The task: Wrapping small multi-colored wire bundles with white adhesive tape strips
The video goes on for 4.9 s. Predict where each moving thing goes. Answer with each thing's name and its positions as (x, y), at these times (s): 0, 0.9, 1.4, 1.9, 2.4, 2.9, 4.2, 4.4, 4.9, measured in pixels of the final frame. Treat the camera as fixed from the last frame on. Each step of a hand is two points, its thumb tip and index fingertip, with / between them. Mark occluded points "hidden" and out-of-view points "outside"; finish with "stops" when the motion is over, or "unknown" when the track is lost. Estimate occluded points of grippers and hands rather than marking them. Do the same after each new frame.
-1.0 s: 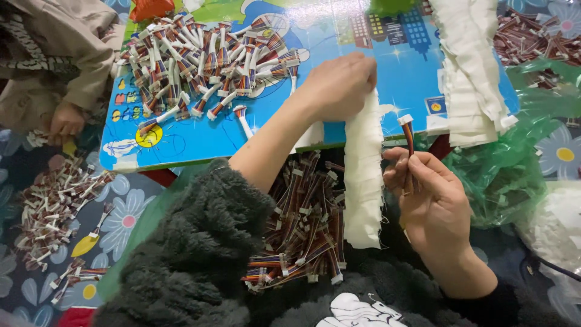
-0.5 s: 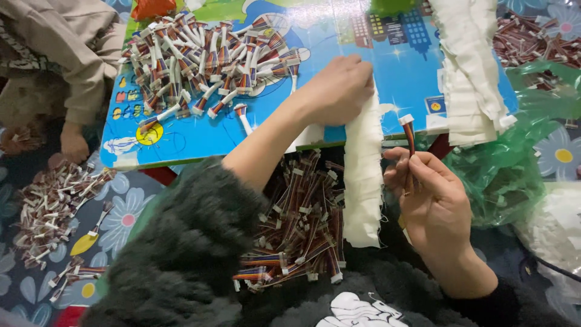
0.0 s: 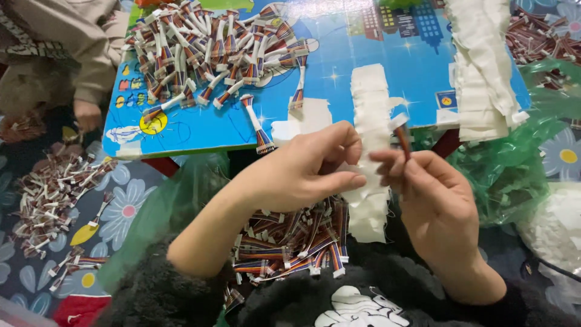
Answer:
multi-colored wire bundle with white connectors: (406, 151) (350, 177) (338, 186) (339, 200) (346, 214) (331, 211) (247, 93) (255, 83) (255, 83)
small white tape strip: hidden (350, 190) (341, 191) (342, 194) (344, 214) (330, 209) (246, 92) (254, 83) (254, 83)
multi-colored wire bundle with white connectors: hidden hidden hidden hidden hidden hidden hidden (284, 261) (325, 232)
left hand: (359, 183)/(349, 167) (349, 184)/(343, 198) (343, 169)/(339, 183) (337, 208)/(329, 211) (332, 221)/(330, 219) (331, 216)/(330, 209) (254, 101)/(245, 87) (258, 98)/(229, 53) (318, 212)/(331, 183)
right hand: (416, 168)/(398, 174) (358, 202)/(344, 184) (355, 205)/(352, 198) (356, 217)/(369, 211) (355, 221)/(346, 205) (353, 224)/(343, 210) (325, 253)/(309, 239) (325, 248)/(318, 238) (336, 223)/(322, 215)

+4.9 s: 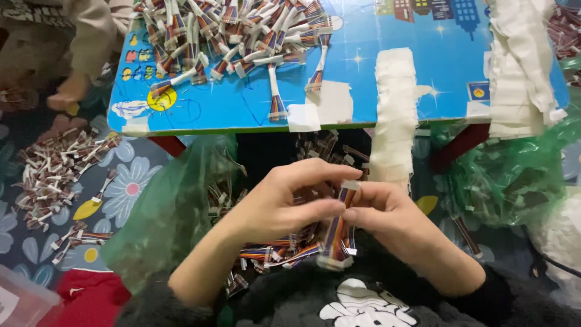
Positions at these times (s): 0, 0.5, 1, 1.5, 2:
multi-colored wire bundle with white connectors: (339, 225) (340, 215) (370, 214) (357, 216) (356, 215)
left hand: (335, 205)/(350, 174) (344, 187)/(331, 181) (367, 216)/(367, 210) (408, 83)/(404, 84) (405, 86)/(398, 83)
right hand: (349, 216)/(334, 207) (348, 214)/(328, 231) (377, 221)/(360, 232) (361, 223)/(350, 232) (359, 221)/(348, 231)

